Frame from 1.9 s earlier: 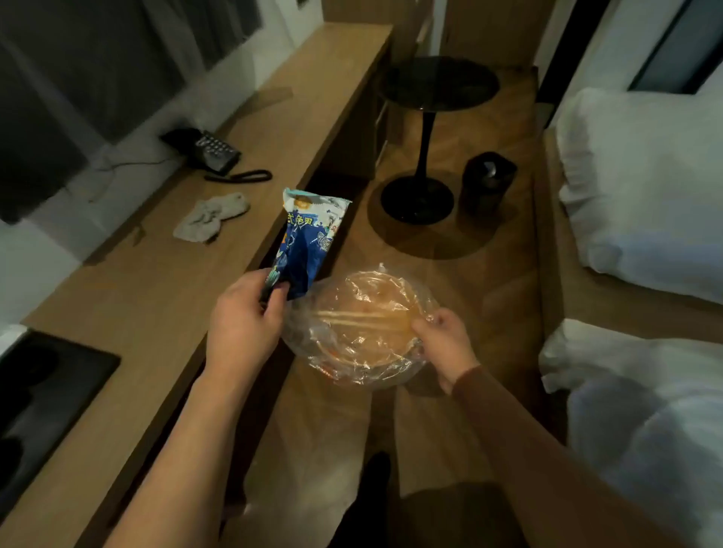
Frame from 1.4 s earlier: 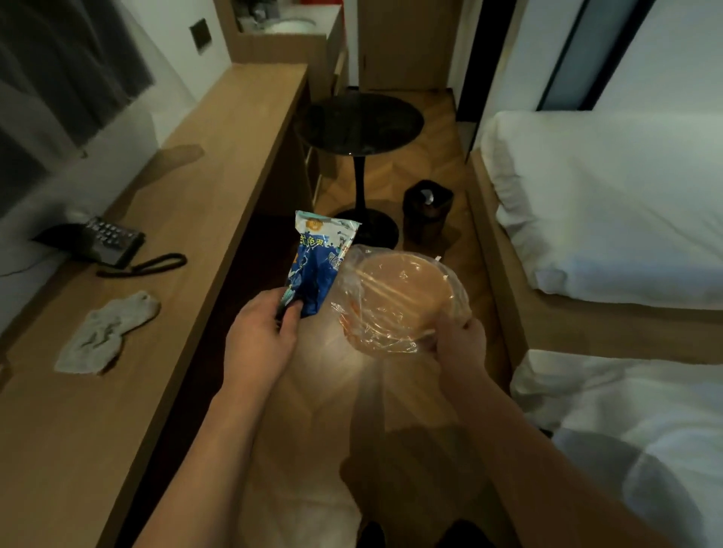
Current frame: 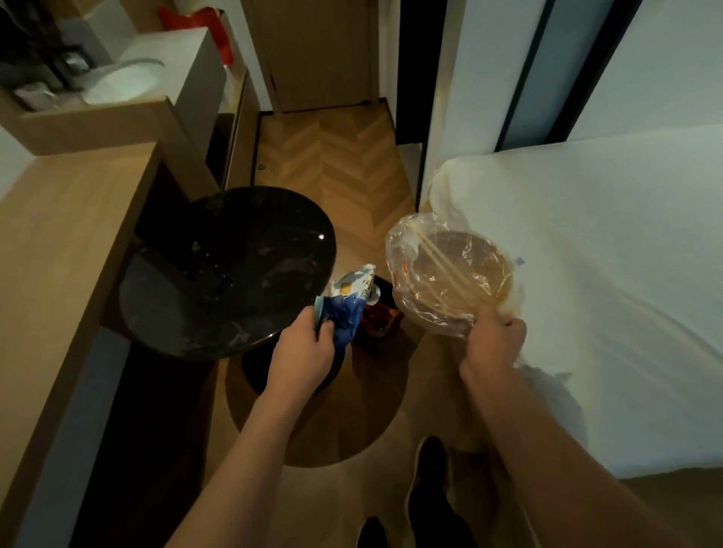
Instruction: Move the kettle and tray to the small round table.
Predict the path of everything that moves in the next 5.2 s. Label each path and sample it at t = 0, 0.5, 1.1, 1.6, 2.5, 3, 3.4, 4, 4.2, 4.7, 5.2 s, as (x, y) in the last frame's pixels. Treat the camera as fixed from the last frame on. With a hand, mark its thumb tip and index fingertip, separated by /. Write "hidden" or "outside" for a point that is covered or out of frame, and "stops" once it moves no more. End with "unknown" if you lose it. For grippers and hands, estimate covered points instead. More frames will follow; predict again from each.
blue snack wrapper: (348, 305) (371, 226) (390, 278) (380, 309) (376, 325) (376, 325) (376, 325) (376, 325) (376, 325) (376, 325) hidden
plastic-bagged bowl with chopsticks: (452, 275) (443, 202) (415, 246) (396, 250) (378, 287) (373, 311) stops
left hand: (329, 317)/(329, 322) (358, 225)/(347, 212) (382, 272)/(378, 267) (381, 303)/(375, 299) (349, 273)/(351, 275) (371, 304)/(363, 292) (378, 318)/(377, 305) (377, 310)/(371, 303) (373, 296)/(368, 289) (379, 239)/(373, 231) (332, 194)/(320, 185)
right hand: (482, 308)/(491, 310) (462, 214)/(472, 213) (426, 258)/(432, 255) (409, 272)/(413, 272) (396, 281)/(397, 277) (390, 300)/(388, 286) (390, 306)/(389, 305) (387, 306)/(387, 307) (387, 302)/(385, 301) (403, 247)/(401, 240) (377, 204)/(371, 196)

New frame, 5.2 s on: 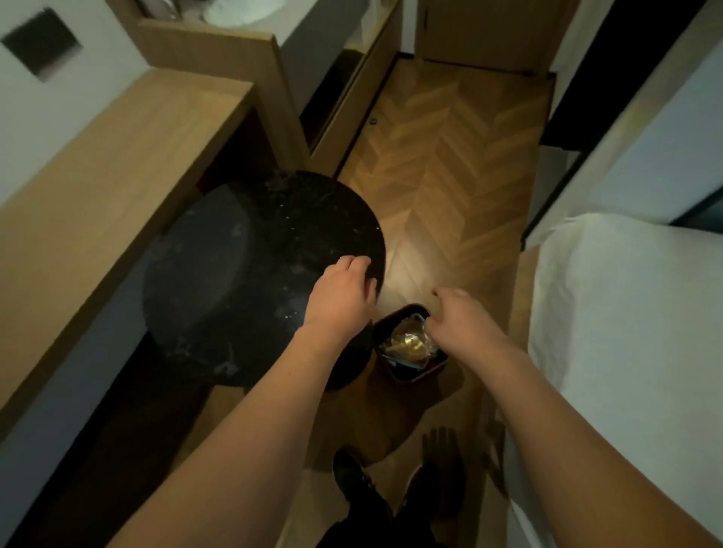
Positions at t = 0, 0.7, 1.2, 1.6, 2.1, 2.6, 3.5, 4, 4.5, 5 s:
left hand: (374, 275)/(367, 251) (103, 370)/(86, 356) outside unknown
right hand: (427, 316)/(428, 293) (183, 352)/(176, 314) outside outside unknown

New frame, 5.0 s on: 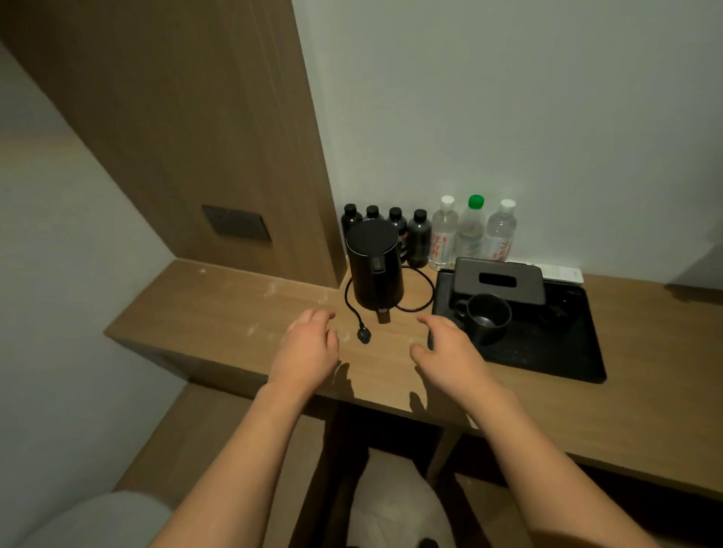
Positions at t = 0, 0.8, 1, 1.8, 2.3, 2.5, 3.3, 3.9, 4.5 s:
black electric kettle: (375, 264) (375, 264) (375, 259) (383, 249) (442, 227) (452, 225) (446, 220) (495, 232) outside
round kettle base with cord: (378, 298) (378, 298) (378, 298) (378, 298) (379, 289) (381, 294) (370, 280) (397, 263) (630, 448)
left hand: (335, 323)/(334, 304) (337, 269)/(339, 262) (322, 272)/(321, 265) (323, 284)/(325, 283) (384, 293)/(375, 259) (384, 295)/(380, 268) (377, 277)/(367, 248) (414, 262)/(410, 220) (694, 493)/(679, 387)
right hand: (410, 343)/(415, 307) (379, 258)/(396, 247) (360, 264)/(380, 267) (381, 244)/(390, 250) (443, 223)/(448, 235) (451, 223)/(458, 235) (448, 216)/(453, 228) (495, 229)/(501, 249) outside

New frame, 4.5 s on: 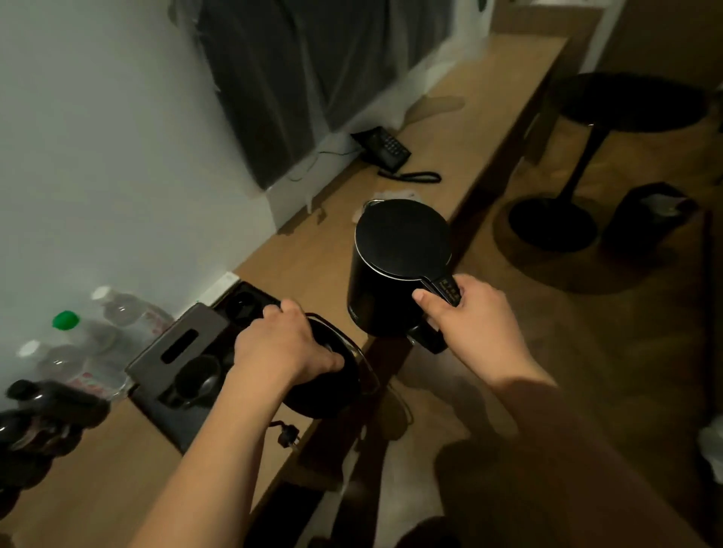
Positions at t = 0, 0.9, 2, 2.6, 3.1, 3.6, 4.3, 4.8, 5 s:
black electric kettle: (398, 269) (654, 156) (701, 33) outside outside (658, 4) (611, 16) (593, 31) (590, 32)
round kettle base with cord: (316, 371) (558, 185) (637, 51) (623, 18) (609, 29) (583, 58) (573, 62) stops
left hand: (346, 359)/(294, 312) (561, 200)/(525, 168) (632, 72)/(607, 47) (617, 36)/(597, 20) (600, 48)/(593, 35) (576, 74)/(573, 66) (551, 76)/(547, 78) (552, 69)/(555, 73) (558, 66)/(563, 66)
right hand: (417, 288)/(430, 301) (661, 177)/(669, 194) (706, 45)/(705, 55) (694, 12)/(694, 22) (680, 10)/(680, 20) (661, 14)/(667, 15) (616, 22)/(620, 29) (598, 36)/(602, 43) (595, 37)/(599, 44)

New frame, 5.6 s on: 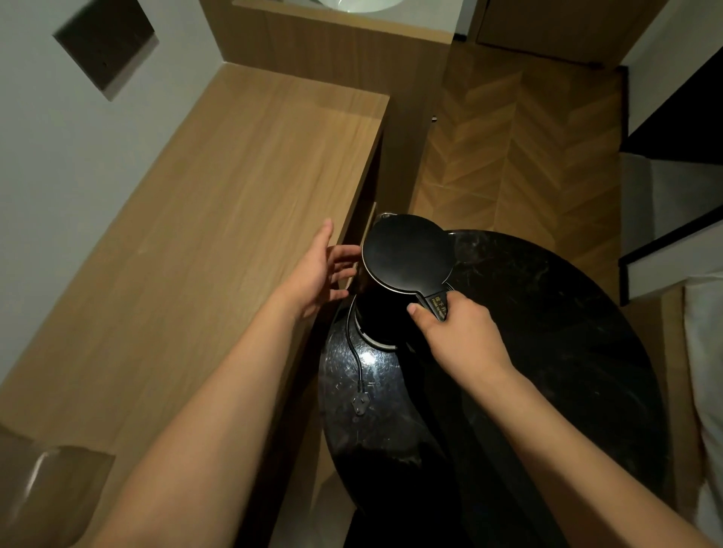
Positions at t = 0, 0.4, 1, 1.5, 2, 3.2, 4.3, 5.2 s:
black electric kettle: (403, 279) (400, 285) (402, 296) (403, 296) (408, 310) hidden hidden hidden
left hand: (329, 221)/(364, 250) (367, 231)/(385, 261) (367, 243)/(391, 271) (371, 244)/(393, 260) (347, 306)/(324, 281) unknown
right hand: (412, 300)/(430, 309) (403, 313)/(426, 323) (405, 326)/(428, 334) (409, 326)/(427, 331) (432, 350)/(451, 287) unknown

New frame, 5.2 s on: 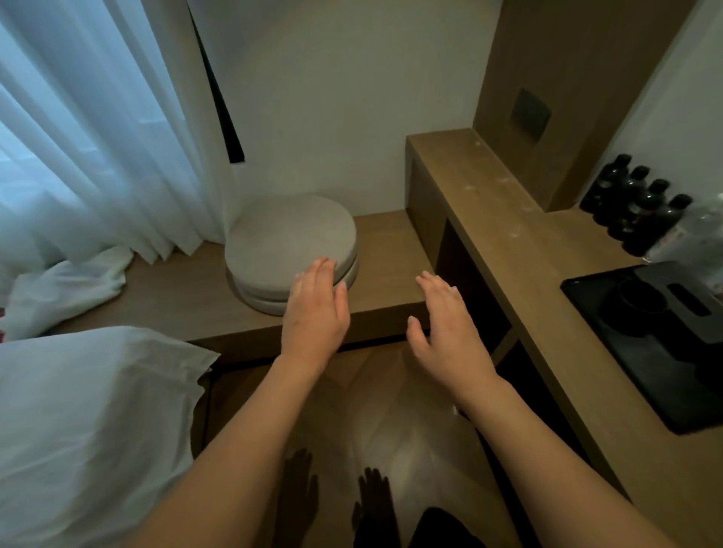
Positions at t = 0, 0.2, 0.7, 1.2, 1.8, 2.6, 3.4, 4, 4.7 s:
black rectangular tray: (655, 345) (655, 345) (655, 345) (655, 345) (655, 345) (644, 343) (615, 341) (619, 367) outside
dark grey tissue box: (687, 301) (687, 301) (687, 301) (687, 301) (687, 301) (686, 304) (661, 303) (702, 332) outside
black mug: (635, 305) (635, 305) (635, 305) (635, 305) (635, 305) (627, 315) (595, 308) (612, 320) outside
small dark glass ashtray: hidden hidden hidden hidden (667, 227) outside outside outside outside
left hand: (340, 284)/(332, 263) (339, 247)/(333, 230) (360, 163)/(356, 153) (406, 132)/(408, 126) (530, 177)/(543, 172) (639, 258)/(634, 275) (667, 255)/(628, 274) (709, 267)/(691, 284) outside
right hand: (409, 316)/(416, 271) (396, 262)/(402, 228) (403, 174)/(411, 150) (437, 148)/(455, 133) (548, 210)/(582, 205) outside (714, 382)/(696, 422) (701, 469)/(664, 476) outside

